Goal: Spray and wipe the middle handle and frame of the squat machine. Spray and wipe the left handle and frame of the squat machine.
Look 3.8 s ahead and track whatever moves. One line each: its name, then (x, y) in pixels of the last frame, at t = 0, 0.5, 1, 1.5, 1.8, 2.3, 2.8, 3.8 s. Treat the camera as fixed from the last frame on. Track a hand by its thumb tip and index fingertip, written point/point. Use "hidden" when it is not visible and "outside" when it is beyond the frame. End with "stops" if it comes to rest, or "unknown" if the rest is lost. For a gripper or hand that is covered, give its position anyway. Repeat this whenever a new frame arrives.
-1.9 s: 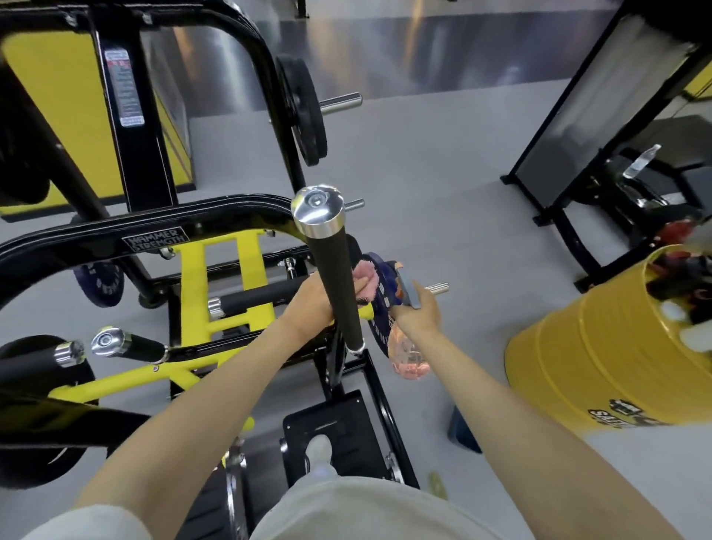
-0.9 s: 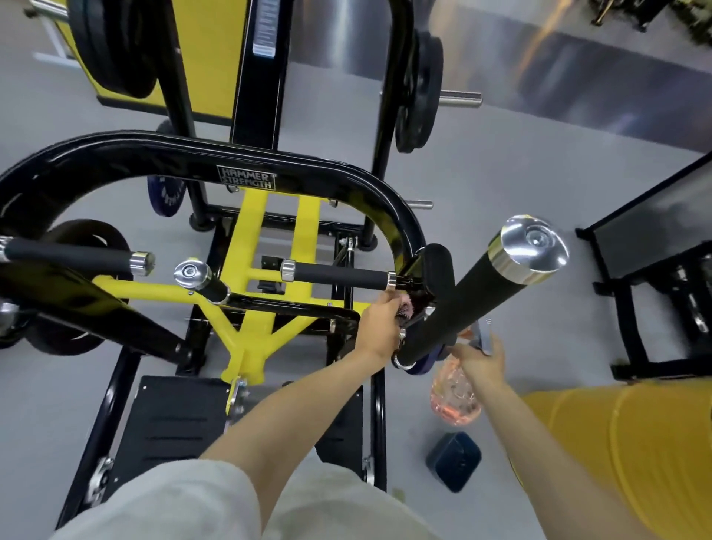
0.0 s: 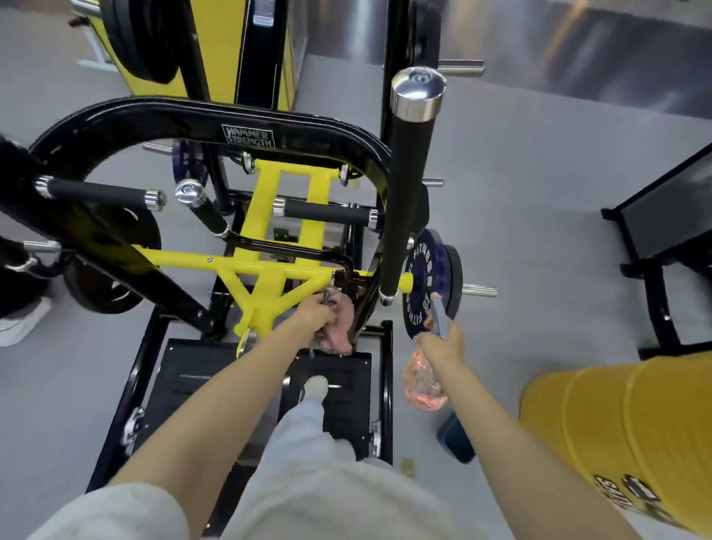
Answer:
pink cleaning cloth: (337, 321) (261, 359) (152, 386) (57, 309) (31, 280) outside outside outside
pink transparent spray bottle: (427, 367) (360, 390) (279, 386) (163, 346) (94, 328) outside outside outside
left hand: (328, 320)/(340, 307) (251, 363)/(263, 347) (143, 389)/(159, 369) (46, 308)/(65, 301) (23, 275)/(42, 272) outside outside outside
right hand: (422, 342)/(424, 328) (344, 364)/(331, 336) (259, 356)/(251, 340) (151, 312)/(157, 293) (75, 294)/(91, 258) outside outside outside

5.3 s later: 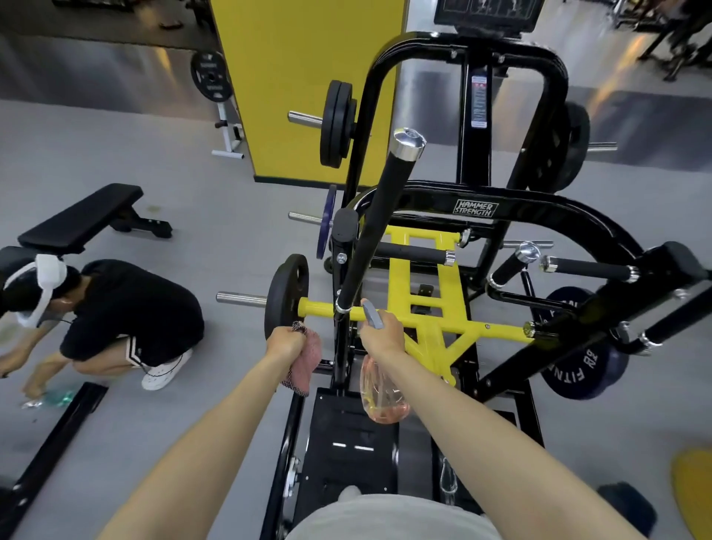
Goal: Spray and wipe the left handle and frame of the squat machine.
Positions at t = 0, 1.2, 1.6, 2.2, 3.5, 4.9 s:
pink cleaning cloth: (304, 359) (326, 241) (330, 236) (307, 236) (368, 143) (339, 315)
pink transparent spray bottle: (383, 379) (360, 188) (355, 191) (343, 191) (359, 190) (359, 190)
left hand: (299, 344)/(306, 345) (319, 229)/(326, 229) (323, 224)/(334, 220) (297, 224)/(307, 224) (381, 120)/(378, 108) (333, 294)/(340, 291)
right hand: (366, 328)/(368, 331) (369, 154)/(368, 149) (340, 163)/(366, 151) (338, 198)/(342, 197) (417, 141)/(405, 146) (406, 122)/(381, 133)

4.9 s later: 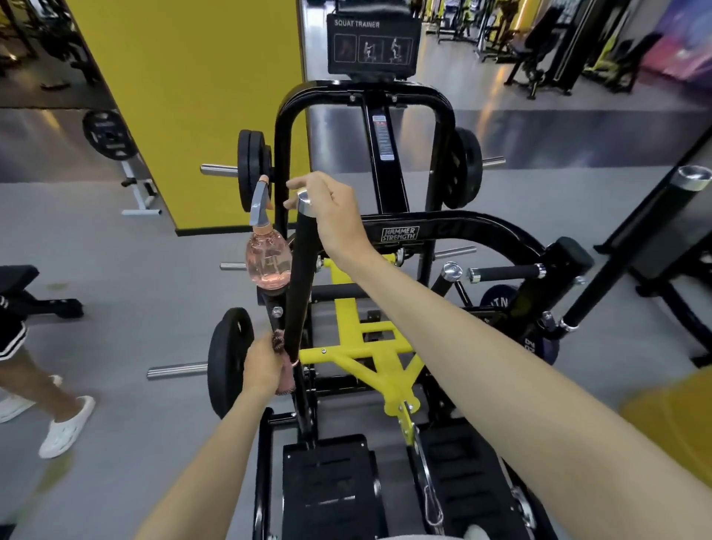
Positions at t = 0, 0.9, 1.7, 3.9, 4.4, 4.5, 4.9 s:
pink cleaning cloth: (285, 373) (289, 353) (304, 237) (303, 397) (311, 360) (313, 351) (320, 313)
left hand: (274, 352)/(282, 348) (273, 339)/(284, 328) (295, 224)/(296, 198) (302, 394)/(306, 397) unknown
right hand: (309, 179)/(287, 191) (309, 179)/(285, 193) (306, 178)/(281, 197) (316, 184)/(296, 199) (314, 182)/(293, 202) (312, 181)/(297, 206) (311, 178)/(302, 202)

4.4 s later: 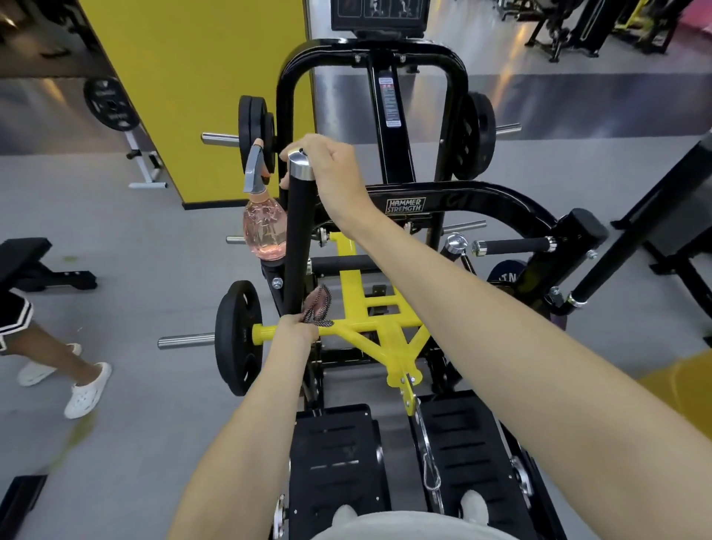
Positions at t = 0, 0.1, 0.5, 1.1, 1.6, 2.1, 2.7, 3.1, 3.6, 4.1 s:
pink cleaning cloth: (309, 330) (311, 322) (317, 283) (325, 228) (369, 240) (328, 194) (309, 285) (301, 332) (296, 344) (306, 312)
right hand: (307, 143)/(285, 165) (305, 141)/(290, 170) (302, 138)/(296, 166) (334, 199)/(331, 238) (359, 209)/(348, 213) (323, 173)/(316, 156) (313, 275)/(300, 267) (307, 321)/(298, 312) (305, 330)/(299, 327) (315, 307)/(306, 299)

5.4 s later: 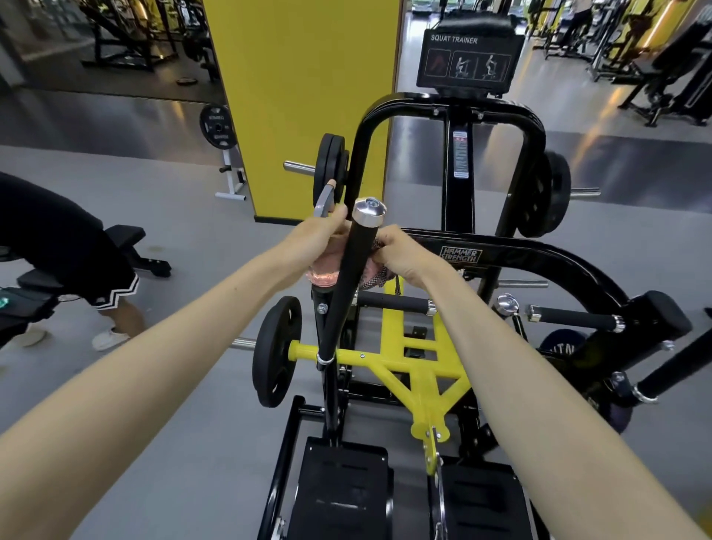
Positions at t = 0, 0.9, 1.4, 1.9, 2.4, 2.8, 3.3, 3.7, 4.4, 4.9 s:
pink cleaning cloth: (376, 267) (345, 344) (325, 340) (328, 372) (372, 354) (329, 368) (309, 354) (326, 394) (377, 400) (416, 408)
left hand: (346, 204)/(364, 239) (315, 340)/(326, 340) (311, 349)/(323, 339) (323, 379)/(334, 367) (307, 383)/(314, 375) (294, 391)/(302, 383) (283, 389)/(297, 382) (305, 367)/(321, 387) (384, 399)/(382, 374) (406, 407)/(410, 386)
right hand: (377, 264)/(355, 259) (362, 343)/(353, 326) (330, 346)/(326, 335) (335, 367)/(328, 366) (372, 358)/(368, 356) (335, 362)/(326, 353) (319, 356)/(319, 360) (332, 394)/(325, 383) (396, 373)/(379, 402) (423, 374)/(412, 396)

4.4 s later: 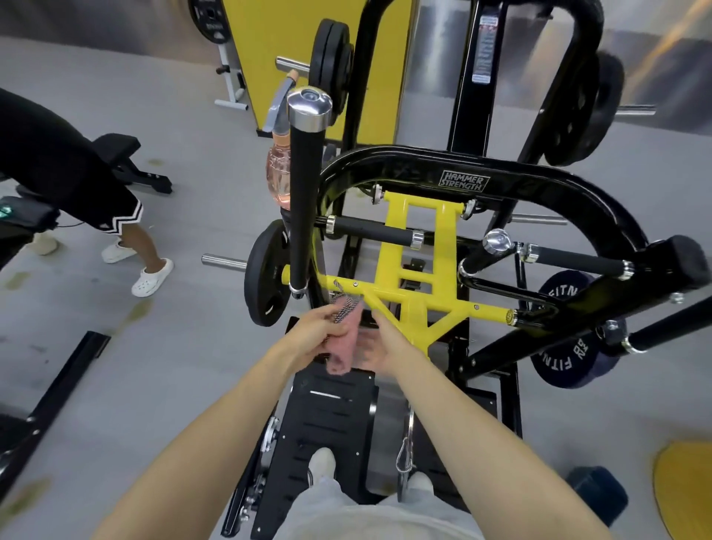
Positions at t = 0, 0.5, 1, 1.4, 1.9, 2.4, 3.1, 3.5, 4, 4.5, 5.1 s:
pink cleaning cloth: (344, 333) (380, 345) (383, 354) (418, 344) (408, 341) (404, 362) (274, 324) (289, 281) (291, 276) (298, 305) (297, 300)
left hand: (349, 332)/(352, 307) (370, 342)/(377, 322) (368, 347)/(372, 328) (386, 315)/(389, 322) (394, 347)/(396, 328) (368, 371)/(392, 373) (275, 318)/(270, 314) (282, 282)/(286, 283) (296, 289)/(296, 278) (290, 300)/(302, 292) (295, 295)/(303, 293)
right hand: (366, 308)/(348, 334) (390, 311)/(376, 332) (407, 337)/(401, 334) (422, 322)/(413, 327) (436, 350)/(416, 332) (439, 344)/(428, 349) (307, 314)/(321, 294) (287, 292)/(300, 276) (294, 288)/(305, 285) (292, 284)/(302, 278) (292, 284)/(299, 279)

